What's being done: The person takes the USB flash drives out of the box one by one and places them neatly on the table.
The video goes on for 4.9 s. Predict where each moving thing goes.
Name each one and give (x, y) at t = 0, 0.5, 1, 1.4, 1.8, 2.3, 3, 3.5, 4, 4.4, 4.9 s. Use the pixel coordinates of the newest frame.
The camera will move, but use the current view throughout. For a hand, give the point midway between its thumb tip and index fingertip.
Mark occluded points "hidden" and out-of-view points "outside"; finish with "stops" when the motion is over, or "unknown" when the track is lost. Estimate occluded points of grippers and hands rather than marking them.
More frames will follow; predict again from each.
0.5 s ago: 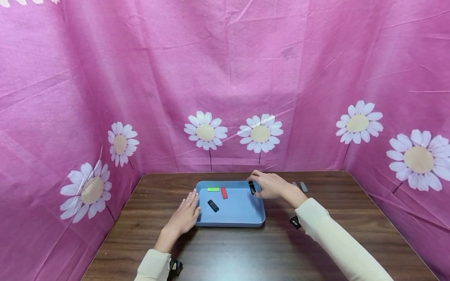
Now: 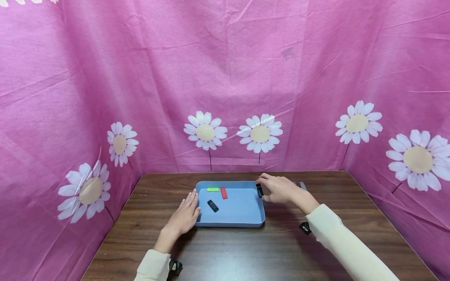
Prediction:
black USB flash drive with a silver band: (259, 190) (270, 195) (273, 203) stops
right hand: (263, 193) (275, 197) (278, 205) (279, 210) (278, 211) (279, 209) (268, 195) (250, 189) (236, 189) (222, 194) (212, 204)

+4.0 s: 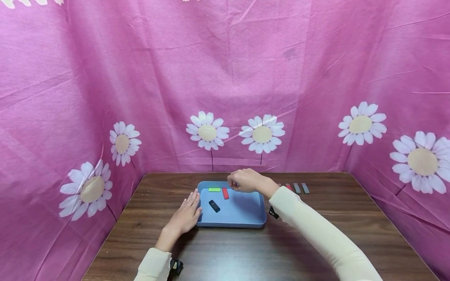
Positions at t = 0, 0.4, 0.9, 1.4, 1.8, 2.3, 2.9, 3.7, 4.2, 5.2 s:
black USB flash drive: (214, 206) (214, 206) (214, 206) (213, 205) (213, 205) (216, 203) (227, 195) (244, 188) (257, 187) (278, 193)
right hand: (237, 189) (224, 194) (214, 204) (215, 209) (216, 210) (218, 208) (229, 199) (248, 192) (260, 190) (283, 197)

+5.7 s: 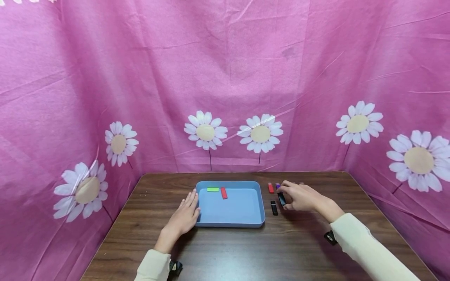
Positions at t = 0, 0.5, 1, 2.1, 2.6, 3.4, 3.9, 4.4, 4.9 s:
right hand: (286, 202) (287, 209) (288, 211) (277, 196) (257, 191) (231, 189) (220, 192) (220, 196) (216, 196)

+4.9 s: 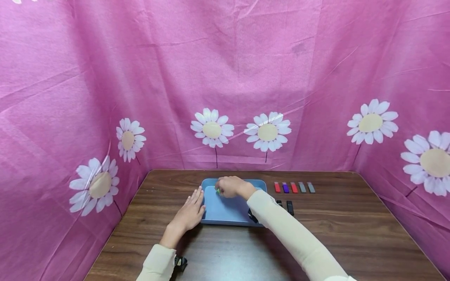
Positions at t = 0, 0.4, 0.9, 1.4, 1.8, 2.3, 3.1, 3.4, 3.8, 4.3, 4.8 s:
green USB flash drive: (219, 190) (219, 190) (220, 193) (222, 191) (228, 188) (239, 185) (263, 184) (271, 185) (284, 188) (295, 194) (300, 201)
right hand: (222, 194) (221, 194) (222, 196) (224, 196) (230, 194) (241, 189) (266, 187) (274, 188) (288, 191) (299, 197) (304, 204)

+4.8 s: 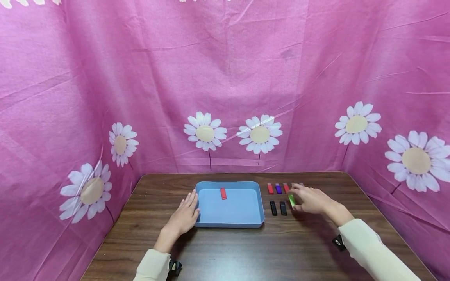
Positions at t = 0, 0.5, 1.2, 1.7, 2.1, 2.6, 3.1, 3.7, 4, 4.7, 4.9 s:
right hand: (296, 203) (296, 210) (296, 209) (288, 199) (272, 193) (253, 190) (239, 189) (228, 193) (229, 198) (227, 201) (228, 203)

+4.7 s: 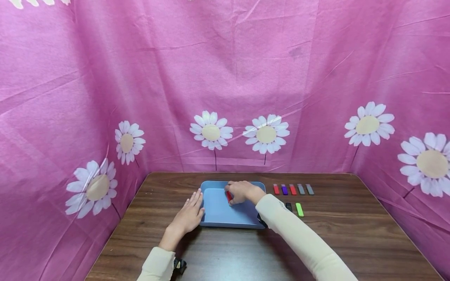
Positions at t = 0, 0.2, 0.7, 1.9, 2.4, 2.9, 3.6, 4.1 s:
red USB flash drive: (229, 196) (228, 196) (228, 196) (246, 191) (262, 190) (280, 193) (305, 203) hidden
right hand: (232, 201) (233, 203) (231, 202) (249, 196) (265, 194) (285, 196) (309, 205) unknown

